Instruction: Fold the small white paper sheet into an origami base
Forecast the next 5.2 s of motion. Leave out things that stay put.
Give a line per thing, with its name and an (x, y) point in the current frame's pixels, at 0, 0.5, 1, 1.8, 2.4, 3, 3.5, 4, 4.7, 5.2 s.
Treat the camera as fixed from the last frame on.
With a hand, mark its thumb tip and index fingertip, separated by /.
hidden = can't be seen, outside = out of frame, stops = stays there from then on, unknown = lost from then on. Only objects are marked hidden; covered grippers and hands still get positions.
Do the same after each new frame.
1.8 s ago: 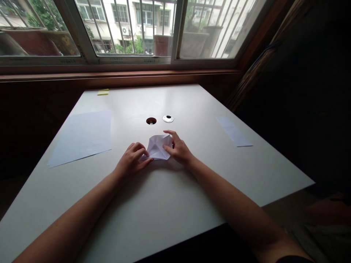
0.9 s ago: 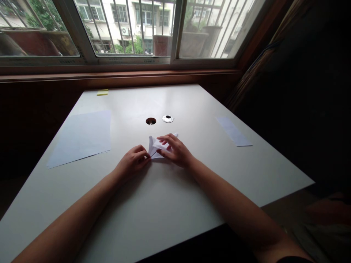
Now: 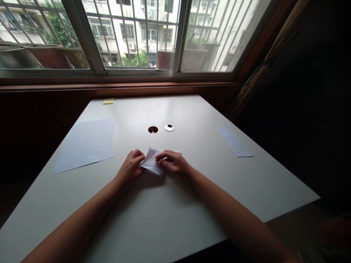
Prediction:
small white origami paper: (153, 162) (151, 162) (150, 160) (152, 160) (155, 160) (157, 159) (161, 161) (161, 162) (164, 161) (165, 158)
left hand: (144, 165)/(146, 165) (139, 161)/(144, 159) (142, 164)/(144, 164) (148, 167)/(154, 155) (150, 169)/(157, 157) (153, 178)/(153, 166) (151, 169)/(150, 169) (152, 172)/(154, 163) (153, 172)/(155, 171) (153, 170)/(153, 172)
right hand: (161, 162)/(156, 159) (163, 162)/(160, 160) (160, 165)/(157, 162) (159, 166)/(156, 164) (158, 168)/(158, 158) (165, 159)/(167, 160) (168, 155)/(170, 158) (168, 154)/(167, 152) (167, 157)/(162, 149) (171, 151)/(167, 145)

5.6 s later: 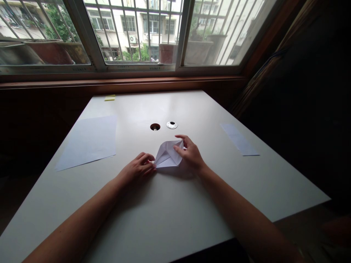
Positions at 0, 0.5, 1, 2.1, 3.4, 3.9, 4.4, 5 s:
small white origami paper: (168, 154) (168, 156) (161, 173) (160, 162) (162, 164) (160, 163) stops
left hand: (154, 170)/(156, 169) (153, 168)/(157, 164) (152, 166)/(152, 166) (150, 159)/(147, 163) (148, 166)/(151, 162) (149, 162)/(151, 160) (145, 160)/(151, 150) (151, 170)/(157, 156)
right hand: (176, 147)/(175, 137) (173, 151)/(171, 146) (163, 165)/(163, 165) (168, 158)/(170, 160) (169, 157)/(170, 158) (171, 162)/(166, 154) (173, 164)/(165, 156) (171, 168)/(164, 155)

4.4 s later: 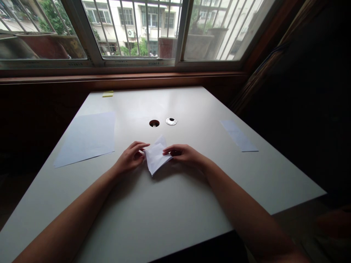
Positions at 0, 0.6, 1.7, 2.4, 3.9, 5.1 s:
small white origami paper: (157, 156) (159, 157) (156, 160) (154, 159) (155, 161) (151, 161)
left hand: (143, 156)/(150, 146) (149, 166)/(156, 152) (151, 165)/(154, 154) (147, 153)/(146, 157) (147, 154)/(146, 159) (148, 155)/(145, 145)
right hand: (172, 160)/(164, 152) (170, 164)/(163, 151) (163, 158)/(158, 155) (163, 152)/(164, 155) (169, 159)/(163, 155) (164, 164)/(163, 160)

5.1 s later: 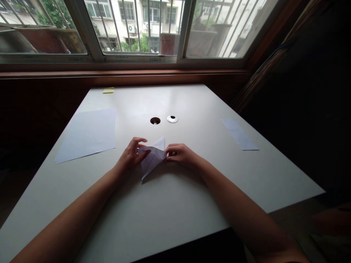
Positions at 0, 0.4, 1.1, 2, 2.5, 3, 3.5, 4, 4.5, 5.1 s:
small white origami paper: (152, 159) (152, 158) (150, 159) (158, 147) (161, 145) (165, 147) (167, 147) (166, 147) (165, 151) (164, 151)
left hand: (149, 152)/(146, 142) (148, 150)/(145, 146) (149, 151)/(148, 145) (157, 161)/(148, 146) (155, 159)/(156, 155) (153, 158)/(155, 160) (153, 158)/(154, 160) (151, 156)/(153, 158) (148, 154)/(151, 156) (153, 163)/(156, 154)
right hand: (165, 161)/(164, 158) (164, 162)/(163, 146) (158, 163)/(160, 161) (162, 155)/(165, 155) (162, 155)/(163, 150) (171, 144)/(173, 145) (177, 138)/(174, 141) (179, 141)/(174, 143) (182, 152)/(179, 154) (171, 154)/(171, 155)

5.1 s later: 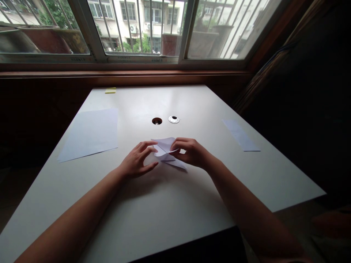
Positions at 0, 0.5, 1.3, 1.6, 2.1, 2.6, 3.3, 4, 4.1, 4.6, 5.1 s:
small white origami paper: (166, 151) (161, 156) (163, 159) (162, 160) (161, 159) (162, 159) (165, 156) (165, 162) (165, 162) (163, 162) (156, 165)
left hand: (155, 163)/(158, 154) (152, 157)/(153, 156) (154, 159)/(157, 158) (153, 158)/(157, 159) (153, 157)/(155, 145) (154, 159)/(153, 150) (155, 160)/(154, 159) (156, 163)/(159, 161) (156, 163)/(160, 162) (156, 165)/(159, 162) (153, 164)/(156, 155)
right hand: (173, 154)/(173, 155) (171, 154)/(170, 155) (172, 159)/(169, 159) (171, 160)/(169, 160) (173, 161)/(169, 160) (172, 159)/(168, 155) (175, 152)/(174, 146) (170, 157)/(164, 153) (170, 156)/(163, 154) (171, 157)/(169, 148) (167, 171)/(164, 161)

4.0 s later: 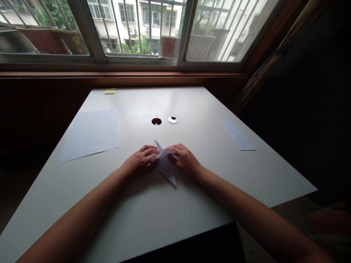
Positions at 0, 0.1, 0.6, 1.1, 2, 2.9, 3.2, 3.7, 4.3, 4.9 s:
small white origami paper: (165, 161) (165, 162) (163, 162) (156, 164) (154, 158) (159, 151) (160, 151) (156, 149) stops
left hand: (156, 162)/(159, 161) (156, 163)/(160, 161) (156, 164)/(159, 161) (153, 163)/(156, 154) (145, 149)/(148, 141) (150, 156)/(154, 140) (148, 155)/(156, 143) (149, 156)/(153, 153) (153, 158)/(152, 158) (150, 153)/(149, 155)
right hand: (170, 156)/(164, 153) (169, 156)/(163, 153) (170, 156)/(169, 148) (167, 170)/(164, 160) (163, 168)/(162, 167) (160, 161)/(158, 155) (159, 167)/(158, 157) (160, 162)/(161, 163) (163, 162)/(164, 161) (163, 159)/(164, 159)

